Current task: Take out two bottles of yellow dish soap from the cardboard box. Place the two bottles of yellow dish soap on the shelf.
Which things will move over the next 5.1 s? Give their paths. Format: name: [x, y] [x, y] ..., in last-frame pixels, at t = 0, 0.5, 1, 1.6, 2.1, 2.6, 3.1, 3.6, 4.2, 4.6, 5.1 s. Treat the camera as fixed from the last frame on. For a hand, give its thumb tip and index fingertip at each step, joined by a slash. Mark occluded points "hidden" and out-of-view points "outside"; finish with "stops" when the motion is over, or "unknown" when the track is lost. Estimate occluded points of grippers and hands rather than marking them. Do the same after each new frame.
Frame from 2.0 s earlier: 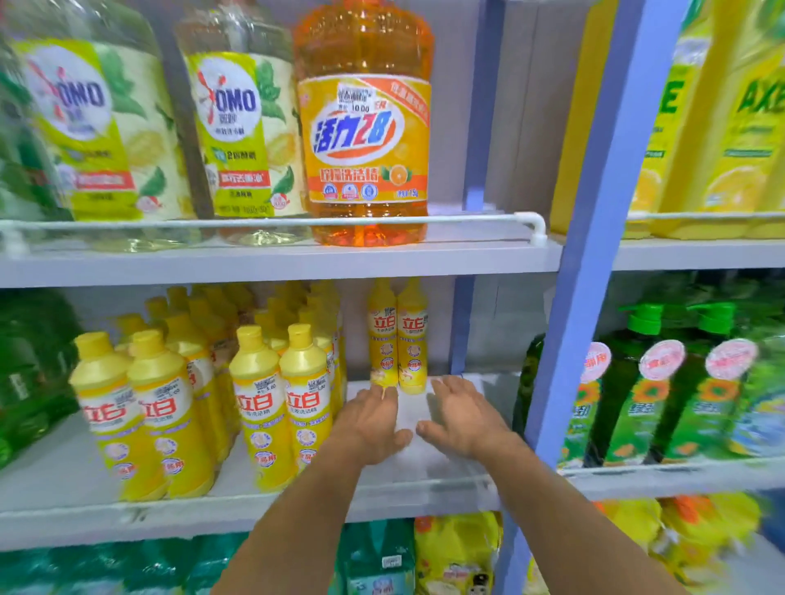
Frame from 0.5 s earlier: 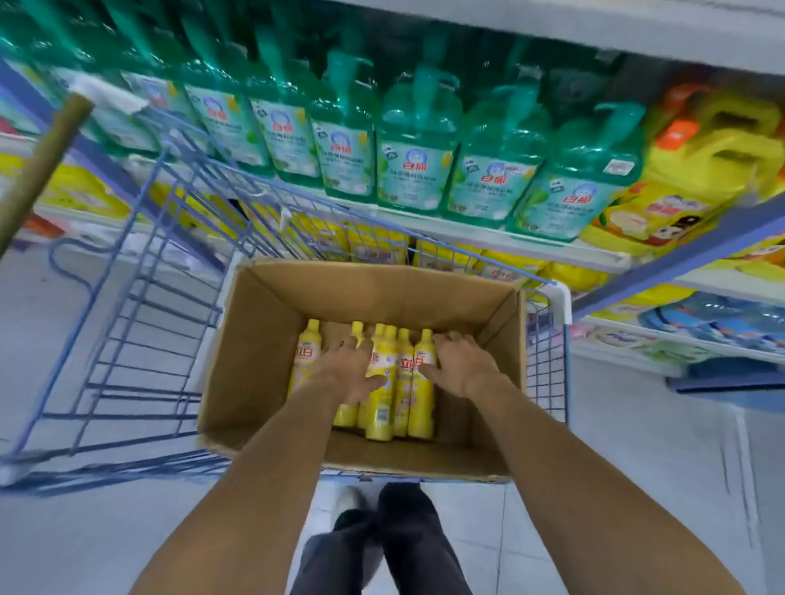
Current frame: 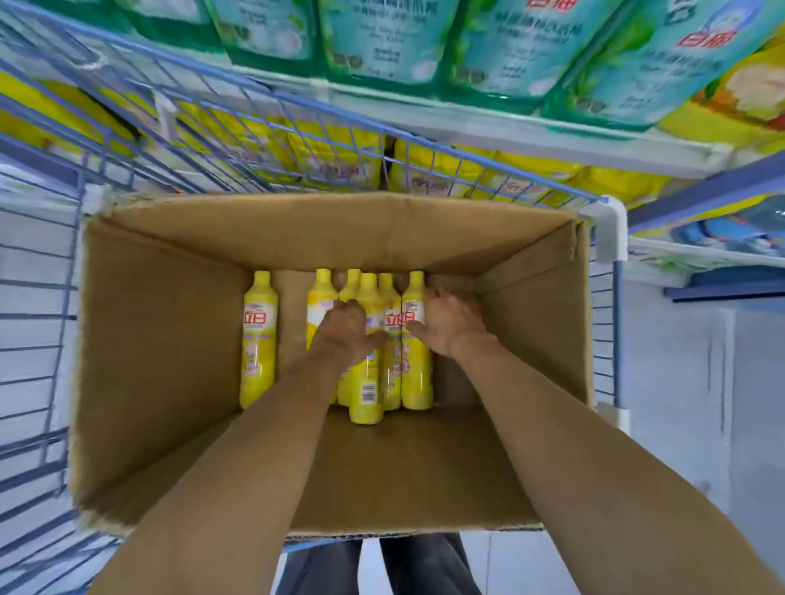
yellow dish soap bottle: [367, 351] [368, 349] [357, 333] hidden hidden hidden hidden hidden hidden hidden hidden
yellow dish soap bottle: [416, 343] [418, 343] [418, 325] hidden hidden hidden hidden hidden hidden hidden hidden
left hand: [385, 330]/[354, 316] [384, 327]/[359, 323] [378, 323]/[353, 296] unknown
right hand: [405, 320]/[425, 296] [396, 308]/[420, 297] [403, 311]/[426, 280] unknown

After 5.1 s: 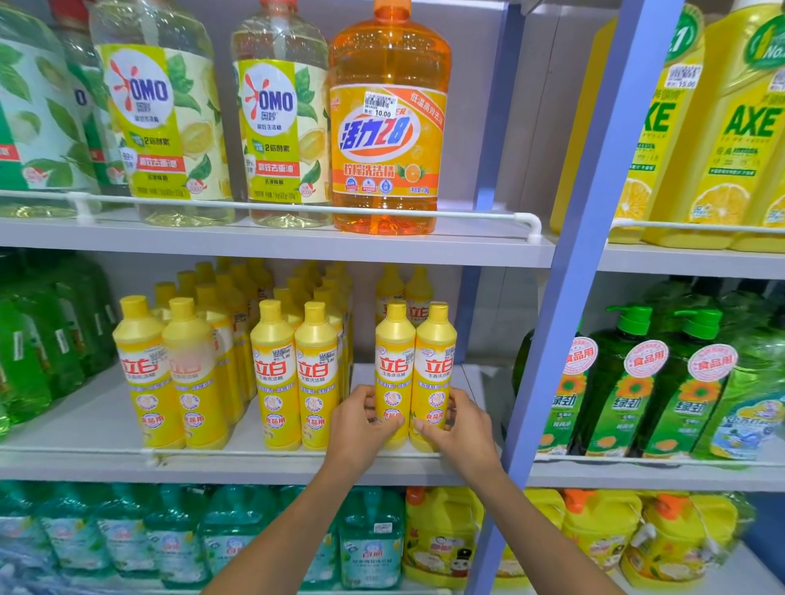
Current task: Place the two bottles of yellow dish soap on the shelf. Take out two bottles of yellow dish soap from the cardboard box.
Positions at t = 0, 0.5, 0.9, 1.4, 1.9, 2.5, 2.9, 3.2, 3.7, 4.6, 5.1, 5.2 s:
yellow dish soap bottle: [394, 375] [389, 350] [390, 331] [390, 325] [390, 326] [387, 288] stops
yellow dish soap bottle: [432, 377] [423, 352] [420, 333] [419, 327] [419, 327] [418, 289] stops
left hand: [403, 418]/[384, 395] [401, 389]/[382, 378] [401, 373]/[382, 365] [402, 374]/[381, 361] [401, 373]/[381, 361] [402, 395]/[389, 377] [400, 471]/[381, 423] outside/[254, 511] outside outside outside outside
right hand: [412, 422]/[435, 394] [403, 401]/[423, 391] [404, 381]/[420, 372] [405, 380]/[419, 371] [404, 377]/[419, 370] [411, 383]/[422, 382] [411, 433]/[435, 401] [299, 551]/[341, 478] outside outside outside outside

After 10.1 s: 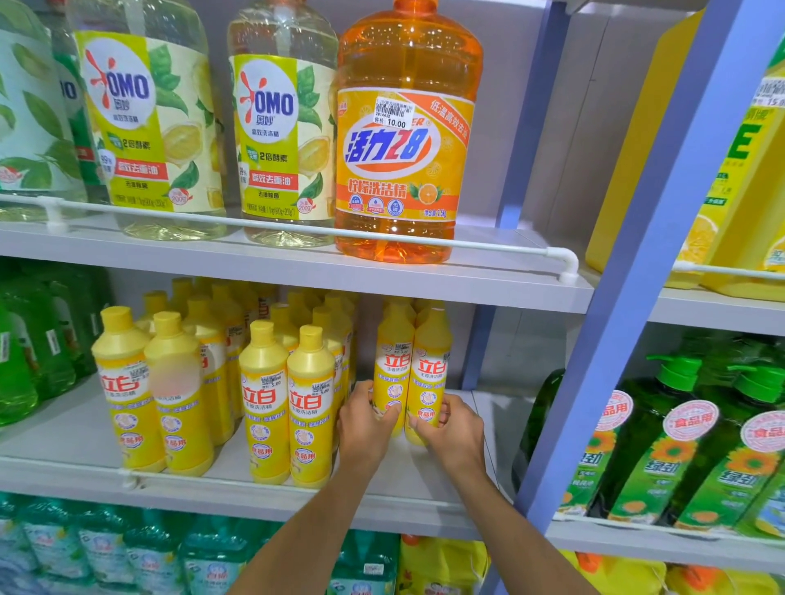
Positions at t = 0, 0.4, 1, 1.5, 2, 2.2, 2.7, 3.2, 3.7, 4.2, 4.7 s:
yellow dish soap bottle: hidden hidden hidden outside outside outside outside outside outside outside [363, 414]
yellow dish soap bottle: hidden hidden outside outside outside outside outside outside outside outside [410, 426]
left hand: [402, 403]/[381, 388] [404, 436]/[384, 418] outside outside outside outside outside outside outside [304, 555]/[302, 487] [391, 378]/[380, 339]
right hand: [406, 416]/[429, 402] [421, 423]/[443, 411] outside/[332, 568] outside outside outside outside outside outside [318, 568]/[374, 486] [407, 392]/[433, 342]

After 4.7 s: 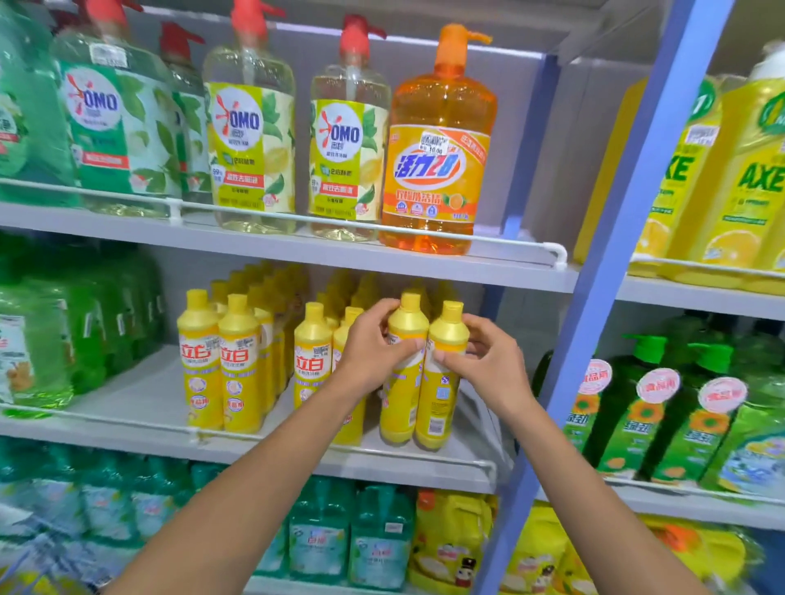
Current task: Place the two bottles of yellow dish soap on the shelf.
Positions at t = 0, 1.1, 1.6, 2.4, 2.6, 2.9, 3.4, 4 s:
yellow dish soap bottle: [402, 369] [409, 382] [411, 382] [413, 381] [413, 382] [412, 373] stops
left hand: [421, 346]/[412, 315] [419, 413]/[405, 375] [426, 411]/[403, 377] [425, 404]/[407, 382] [424, 409]/[404, 385] [425, 410]/[406, 389] [424, 402]/[401, 382] [421, 398]/[401, 380]
right hand: [434, 357]/[453, 320] [433, 396]/[451, 369] [439, 392]/[456, 368] [450, 388]/[458, 363] [439, 401]/[459, 378] [438, 405]/[455, 380] [431, 399]/[452, 382] [430, 395]/[450, 379]

